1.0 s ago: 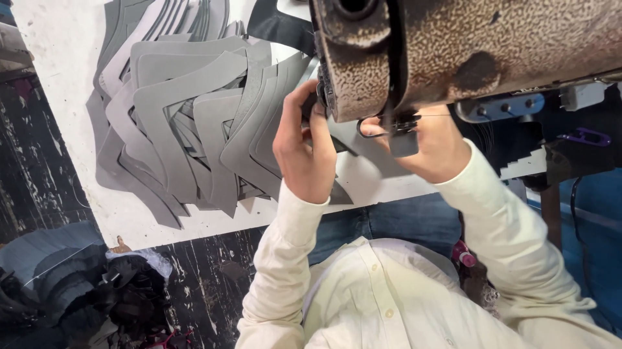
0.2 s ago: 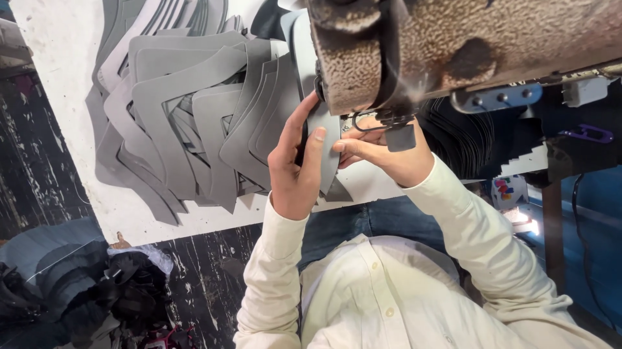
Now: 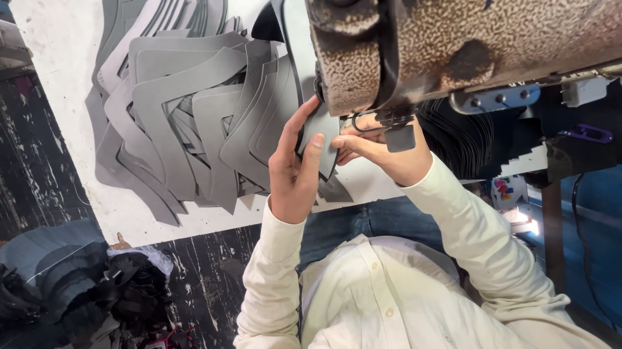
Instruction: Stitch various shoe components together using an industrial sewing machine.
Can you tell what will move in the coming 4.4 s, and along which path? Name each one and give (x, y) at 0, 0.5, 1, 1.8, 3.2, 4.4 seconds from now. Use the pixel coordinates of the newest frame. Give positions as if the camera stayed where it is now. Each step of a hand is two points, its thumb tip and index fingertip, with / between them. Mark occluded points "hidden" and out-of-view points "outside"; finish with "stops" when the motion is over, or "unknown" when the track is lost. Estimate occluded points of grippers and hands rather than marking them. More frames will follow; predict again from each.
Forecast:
curved grey shoe panel with black lining: (313, 92) (290, 37) (284, 39) stops
curved grey shoe panel with black lining: (278, 107) (278, 107) (289, 97) (283, 158) (327, 176) (329, 158)
left hand: (317, 137)/(310, 99) (321, 96)/(320, 77) (304, 120)/(273, 96) (273, 195)/(269, 183) (329, 149)/(326, 125) (333, 114)/(321, 86)
right hand: (342, 142)/(341, 140) (370, 115)/(367, 110) (482, 69)/(491, 43) (298, 204)/(292, 194) (331, 215)/(327, 211) (354, 173)/(349, 170)

